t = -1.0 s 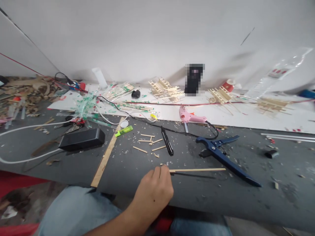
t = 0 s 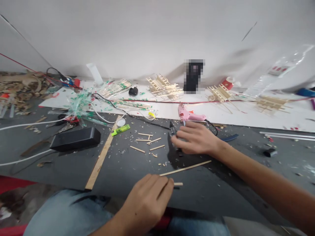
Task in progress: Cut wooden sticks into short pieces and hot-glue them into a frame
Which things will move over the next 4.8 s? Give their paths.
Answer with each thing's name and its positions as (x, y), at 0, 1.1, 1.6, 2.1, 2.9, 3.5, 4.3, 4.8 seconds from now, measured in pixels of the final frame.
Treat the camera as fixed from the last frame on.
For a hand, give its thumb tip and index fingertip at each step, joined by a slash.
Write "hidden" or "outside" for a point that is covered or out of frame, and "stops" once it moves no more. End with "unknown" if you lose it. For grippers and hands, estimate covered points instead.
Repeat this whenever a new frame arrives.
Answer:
blue cutter: (227, 140) (227, 140) (227, 140) (227, 140) (229, 154) (226, 168) (201, 162) (183, 146)
black marker: (175, 136) (180, 166) (182, 145) (176, 141) stops
long wooden stick: (186, 168) (185, 168) (181, 172) (184, 174) (171, 155) (153, 164) (136, 162) (140, 149)
short wooden stick: (176, 184) (166, 173) (169, 171) stops
left hand: (169, 190)/(174, 183) (158, 175)/(161, 173) (159, 173)/(160, 176) (158, 175)/(159, 176) (178, 154)/(183, 159) (202, 152)/(201, 159) (179, 147)/(171, 168) (170, 134)/(167, 146)
right hand: (176, 140)/(175, 143) (176, 171)/(172, 174) (174, 160)/(171, 145) (195, 175)/(194, 176) (231, 163)/(225, 146) (207, 175)/(207, 176) (191, 167)/(202, 178) (180, 154)/(191, 163)

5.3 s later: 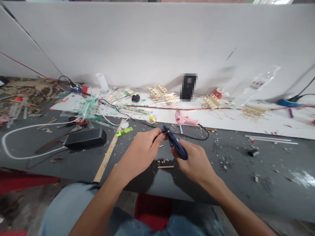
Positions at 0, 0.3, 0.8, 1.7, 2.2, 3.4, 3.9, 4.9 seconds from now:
blue cutter: (176, 143) (180, 146) (186, 149) (175, 134) (215, 152) (217, 160) stops
long wooden stick: (143, 146) (141, 151) (141, 158) (139, 145) (148, 142) (181, 159) (185, 161) (170, 161)
short wooden stick: (166, 167) (166, 167) (166, 167) (166, 167) (166, 167) (171, 157) (170, 157) (161, 159)
left hand: (165, 134)/(162, 145) (165, 139)/(163, 151) (171, 144)/(172, 144) (161, 130)/(161, 138) (160, 131)/(165, 127) (158, 167)/(158, 167) (154, 161)/(154, 165) (122, 130)/(120, 132)
right hand: (175, 151)/(182, 155) (181, 155)/(186, 158) (182, 155)/(184, 157) (169, 140)/(180, 150) (208, 156)/(214, 146) (178, 159)/(175, 159) (177, 160)/(173, 159) (169, 162)/(168, 164)

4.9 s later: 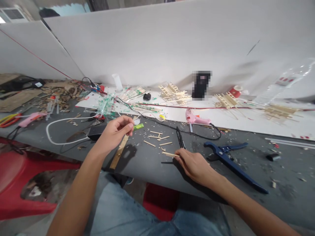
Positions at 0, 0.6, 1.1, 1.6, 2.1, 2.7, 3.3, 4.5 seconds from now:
long wooden stick: (177, 156) (157, 145) (168, 148) (188, 160) (191, 165) (186, 166) stops
short wooden stick: (169, 154) (149, 145) (148, 147) (172, 167) (173, 164) (175, 164) (172, 165) (172, 164)
left hand: (135, 124)/(133, 126) (108, 137)/(106, 139) (70, 166)/(66, 157) (160, 159)/(164, 159) (159, 165)/(165, 162) (168, 167)/(171, 165) (166, 167)/(169, 163) (164, 165)/(167, 166)
right hand: (176, 157)/(175, 159) (159, 146)/(155, 151) (167, 148)/(160, 145) (179, 165)/(174, 161) (183, 167)/(183, 169) (182, 167)/(183, 168) (180, 166)/(178, 167) (180, 166)/(177, 167)

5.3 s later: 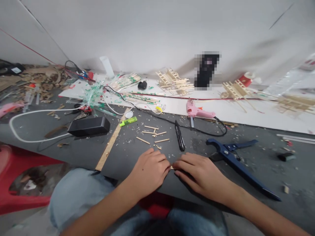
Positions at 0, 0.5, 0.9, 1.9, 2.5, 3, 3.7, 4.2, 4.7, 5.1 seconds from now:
blue cutter: (234, 159) (234, 159) (234, 159) (234, 159) (234, 159) (234, 159) (232, 155) (250, 158) (292, 154) (173, 117)
black marker: (180, 136) (180, 136) (194, 137) (203, 156) (199, 154) (199, 158) (171, 146) stops
long wooden stick: (182, 169) (193, 169) (192, 168) (181, 164) (181, 165) (187, 166) (187, 162) (186, 168) (151, 132) hidden
short wooden stick: (172, 167) (172, 167) (172, 166) (174, 163) (174, 164) (173, 166) (170, 163) (166, 164) (162, 165) (162, 165)
left hand: (170, 166)/(167, 171) (170, 166)/(167, 170) (169, 166)/(167, 170) (167, 166)/(173, 167) (168, 168)/(173, 168) (167, 166)/(169, 169) (165, 165)/(163, 168) (164, 168)/(164, 172) (147, 137)/(153, 135) unknown
right hand: (180, 170)/(177, 170) (200, 143)/(193, 141) (188, 137)/(186, 138) (188, 159)/(189, 165) (188, 159)/(190, 165) (191, 154)/(188, 148) (229, 166)/(227, 138) (247, 159)/(243, 155) (252, 142)/(239, 136) (159, 129)/(155, 116)

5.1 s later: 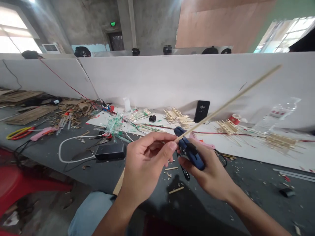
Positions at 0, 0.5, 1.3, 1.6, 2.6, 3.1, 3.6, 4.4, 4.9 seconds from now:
blue cutter: (190, 150) (185, 150) (181, 149) (180, 148) (177, 158) stops
long wooden stick: (224, 106) (198, 122) (191, 127) (186, 126) (178, 129) (182, 131) (183, 131) (180, 133) (180, 133)
left hand: (176, 144)/(178, 141) (170, 143)/(174, 140) (166, 144)/(172, 141) (166, 143)/(169, 140) (156, 144)/(165, 154) (160, 153)/(160, 167) (161, 153)/(161, 170) (159, 155)/(158, 169) (160, 154)/(157, 168)
right hand: (180, 156)/(176, 148) (176, 158)/(182, 166) (175, 158)/(186, 168) (175, 156)/(185, 165) (176, 166)/(178, 169) (171, 168)/(175, 172) (171, 168)/(177, 174) stops

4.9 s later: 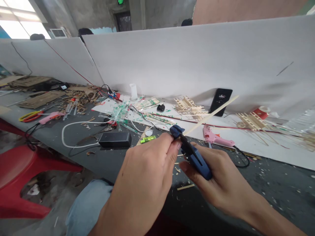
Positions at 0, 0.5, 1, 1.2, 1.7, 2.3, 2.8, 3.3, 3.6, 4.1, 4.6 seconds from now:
blue cutter: (192, 154) (190, 148) (179, 151) (178, 151) (175, 149) (175, 146) (178, 143) (263, 180) (269, 187) (277, 194) (277, 194)
long wooden stick: (207, 118) (204, 115) (184, 119) (181, 120) (179, 120) (179, 122) (174, 117) (215, 178) (229, 203) (219, 194) (198, 192)
short wooden stick: (186, 187) (186, 187) (186, 187) (186, 187) (186, 187) (186, 187) (186, 187) (186, 187) (186, 187) (186, 187) (193, 183)
left hand: (173, 145)/(170, 164) (173, 130)/(175, 135) (177, 131)/(176, 144) (175, 132)/(173, 144) (174, 132)/(172, 143) (175, 133)/(175, 144) (167, 130)/(171, 137) (200, 181)/(197, 186) (215, 201)/(211, 206) (199, 193)/(203, 185) (187, 193)/(189, 186)
right hand: (184, 164)/(194, 173) (184, 156)/(191, 162) (185, 156)/(185, 158) (183, 156)/(184, 157) (181, 154)/(184, 154) (182, 152)/(184, 151) (182, 148)/(187, 147) (253, 184)/(263, 173) (278, 197)/(266, 178) (223, 201)/(216, 193) (204, 193)/(201, 195)

